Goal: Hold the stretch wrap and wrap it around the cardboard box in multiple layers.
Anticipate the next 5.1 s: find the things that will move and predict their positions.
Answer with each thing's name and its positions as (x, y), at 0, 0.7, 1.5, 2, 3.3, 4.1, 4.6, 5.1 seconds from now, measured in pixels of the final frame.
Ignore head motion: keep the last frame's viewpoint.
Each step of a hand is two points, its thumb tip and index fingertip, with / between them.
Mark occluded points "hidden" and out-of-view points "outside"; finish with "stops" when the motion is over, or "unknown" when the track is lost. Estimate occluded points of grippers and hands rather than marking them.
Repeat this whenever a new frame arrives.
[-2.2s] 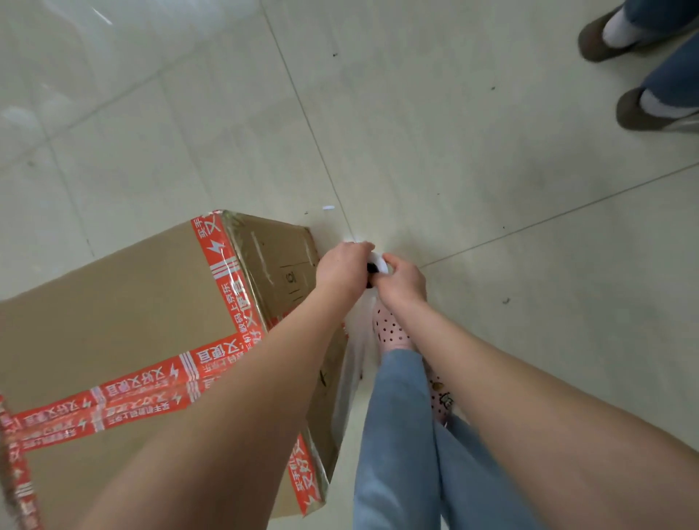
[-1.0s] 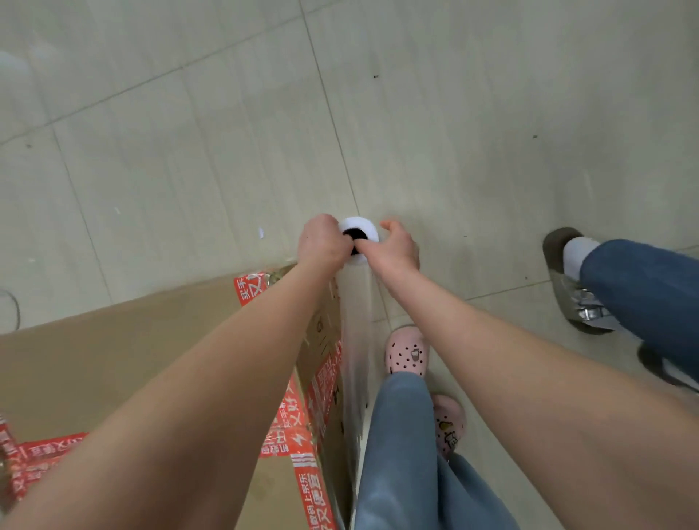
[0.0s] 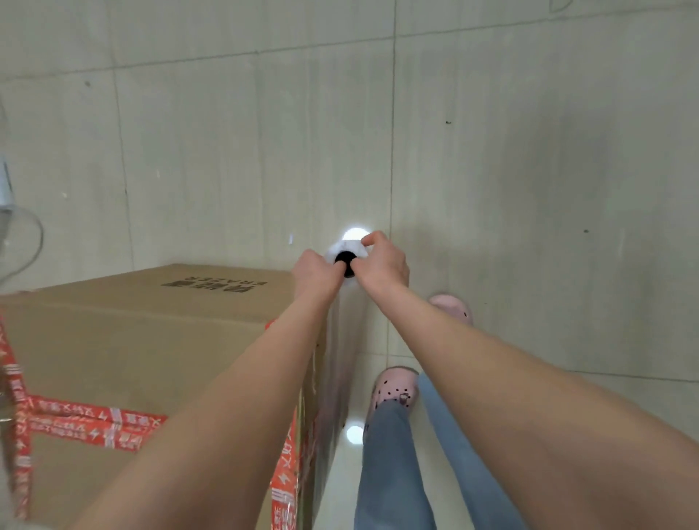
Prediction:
roll of clear stretch wrap: (346, 261) (322, 228) (281, 207) (224, 217) (178, 198) (150, 201) (116, 208) (105, 219)
left hand: (342, 263)/(330, 268) (317, 228)/(304, 236) (263, 202)/(258, 196) (220, 225)/(211, 229) (165, 207)/(164, 200) (139, 209)/(136, 201) (118, 213)/(123, 223) (87, 225)/(91, 222)
right hand: (358, 256)/(360, 242) (330, 226)/(342, 210) (284, 197)/(281, 183) (229, 206)/(231, 193) (174, 190)/(183, 186) (143, 190)/(139, 186) (109, 192)/(110, 189) (95, 207)/(98, 209)

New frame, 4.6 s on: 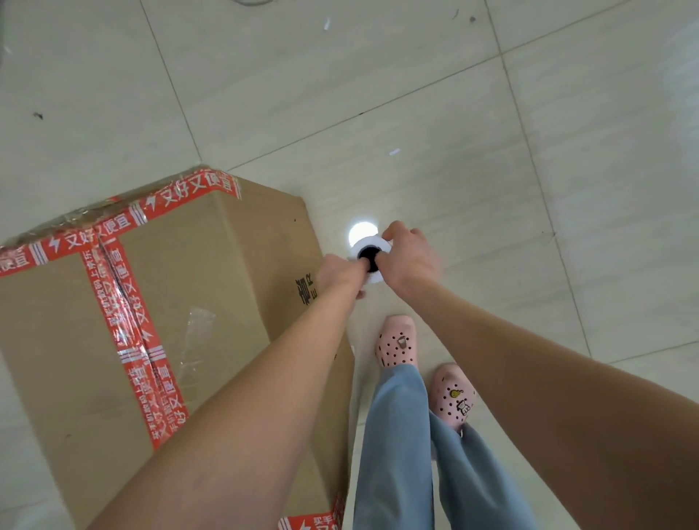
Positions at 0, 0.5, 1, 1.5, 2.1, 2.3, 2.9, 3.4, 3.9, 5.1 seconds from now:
roll of clear stretch wrap: (370, 258) (354, 248) (341, 199) (327, 168) (318, 164) (307, 156) (296, 128) (238, 101) (203, 124) (173, 85)
left hand: (366, 262)/(356, 268) (340, 231)/(343, 225) (335, 201)/(318, 198) (310, 165)/(309, 170) (291, 154)/(293, 140) (289, 143)/(286, 139) (278, 110)/(282, 100) (228, 103)/(218, 106) (196, 127)/(182, 131) (156, 85)/(150, 79)
right hand: (387, 253)/(388, 236) (364, 237)/(360, 225) (352, 188)/(353, 177) (332, 157)/(333, 143) (314, 161)/(319, 148) (312, 147)/(309, 139) (297, 122)/(293, 112) (242, 85)/(255, 79) (208, 109)/(211, 101) (163, 72)/(165, 80)

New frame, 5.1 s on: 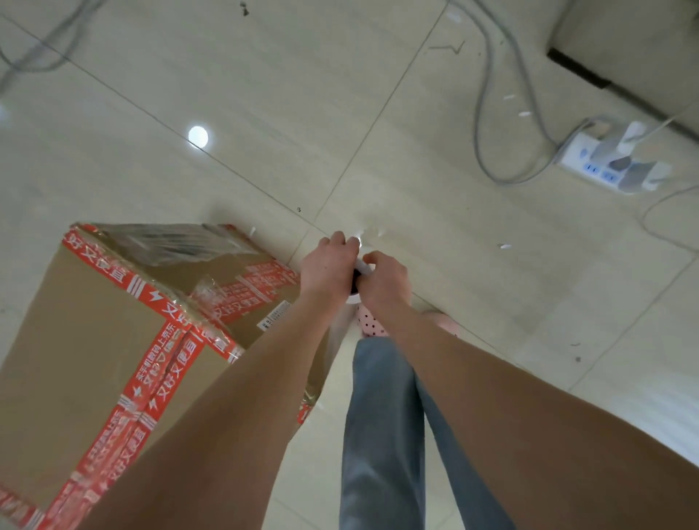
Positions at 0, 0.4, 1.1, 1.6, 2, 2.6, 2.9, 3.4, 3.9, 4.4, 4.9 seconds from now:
roll of clear stretch wrap: (358, 279) (327, 239) (291, 202) (272, 206) (250, 179) (203, 165) (201, 156) (163, 151) (149, 150) (95, 175) (85, 184)
left hand: (348, 263)/(349, 246) (321, 237)/(309, 247) (278, 202)/(268, 202) (261, 196)/(264, 179) (231, 174)/(232, 173) (195, 167)/(183, 164) (182, 153)/(177, 143) (159, 157)/(159, 172) (135, 151)/(136, 153) (97, 181)/(90, 192) (69, 189)/(70, 185)
right hand: (362, 271)/(358, 261) (333, 238)/(346, 223) (299, 201)/(316, 188) (269, 193)/(274, 188) (242, 174)/(267, 156) (198, 147)/(200, 141) (191, 143)/(195, 145) (161, 136)/(160, 126) (139, 135)/(132, 132) (91, 161)/(95, 153) (74, 171)/(80, 168)

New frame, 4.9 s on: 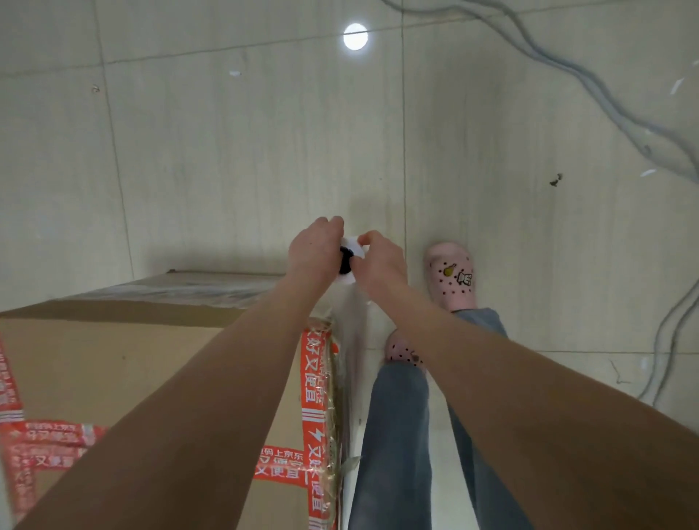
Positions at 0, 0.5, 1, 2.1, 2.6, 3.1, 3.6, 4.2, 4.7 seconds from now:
roll of clear stretch wrap: (348, 259) (335, 219) (335, 215) (249, 176) (241, 177) (187, 180) (187, 193) (122, 201) (112, 198)
left hand: (332, 243)/(332, 234) (325, 224)/(316, 234) (316, 207)/(312, 201) (241, 183)/(234, 194) (220, 180)/(217, 171) (185, 185)/(188, 202) (174, 203)/(173, 197) (123, 207)/(142, 221) (97, 208)/(94, 205)
right hand: (358, 255)/(358, 240) (343, 213)/(352, 199) (336, 203)/(334, 195) (249, 167)/(251, 154) (240, 168)/(237, 166) (178, 167)/(190, 153) (174, 180)/(178, 190) (113, 191)/(122, 180) (103, 191)/(109, 186)

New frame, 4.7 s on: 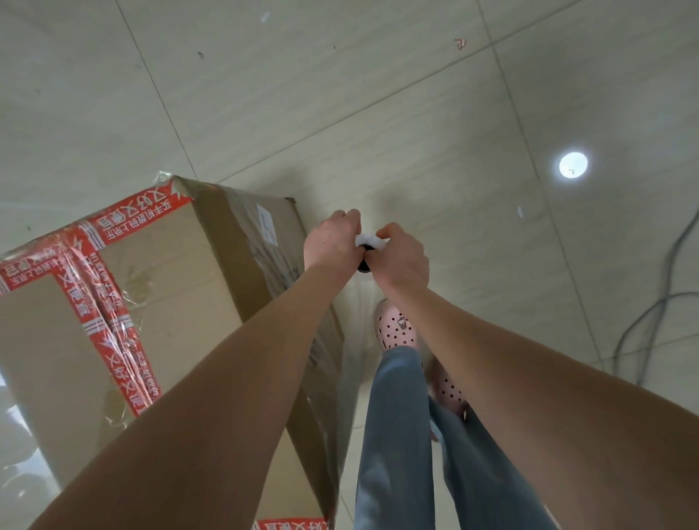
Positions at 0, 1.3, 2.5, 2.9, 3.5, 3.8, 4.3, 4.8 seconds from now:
roll of clear stretch wrap: (366, 254) (287, 170) (265, 134) (217, 119) (200, 119) (174, 114) (168, 113) (122, 96)
left hand: (350, 239)/(351, 231) (282, 173)/(271, 184) (241, 126)/(241, 118) (199, 120)/(199, 120) (180, 114)/(181, 114) (168, 120)/(168, 133) (145, 108)/(148, 104) (116, 103)/(117, 122)
right hand: (371, 249)/(376, 238) (293, 165)/(303, 154) (264, 121)/(259, 117) (216, 103)/(209, 104) (193, 103)/(198, 97) (173, 102)/(179, 93) (161, 108)/(168, 99) (125, 75)/(120, 79)

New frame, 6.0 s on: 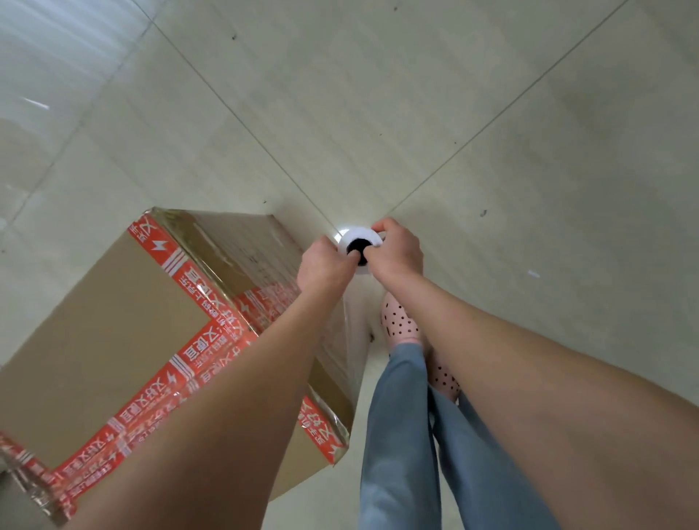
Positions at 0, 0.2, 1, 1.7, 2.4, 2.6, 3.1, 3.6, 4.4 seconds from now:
roll of clear stretch wrap: (359, 249) (364, 244) (321, 213) (270, 169) (242, 155) (213, 144) (200, 145) (140, 148) (113, 152)
left hand: (350, 252)/(335, 251) (353, 233)/(349, 218) (310, 206)/(307, 189) (265, 174)/(256, 185) (224, 153)/(222, 150) (201, 150)/(196, 157) (187, 145)/(179, 134) (136, 157)/(126, 164) (97, 161)/(95, 160)
right hand: (372, 248)/(370, 230) (371, 238)/(364, 222) (323, 203)/(323, 193) (281, 159)/(279, 147) (239, 140)/(252, 128) (203, 145)/(229, 132) (195, 143)/(197, 134) (137, 142)/(148, 133) (96, 141)/(116, 129)

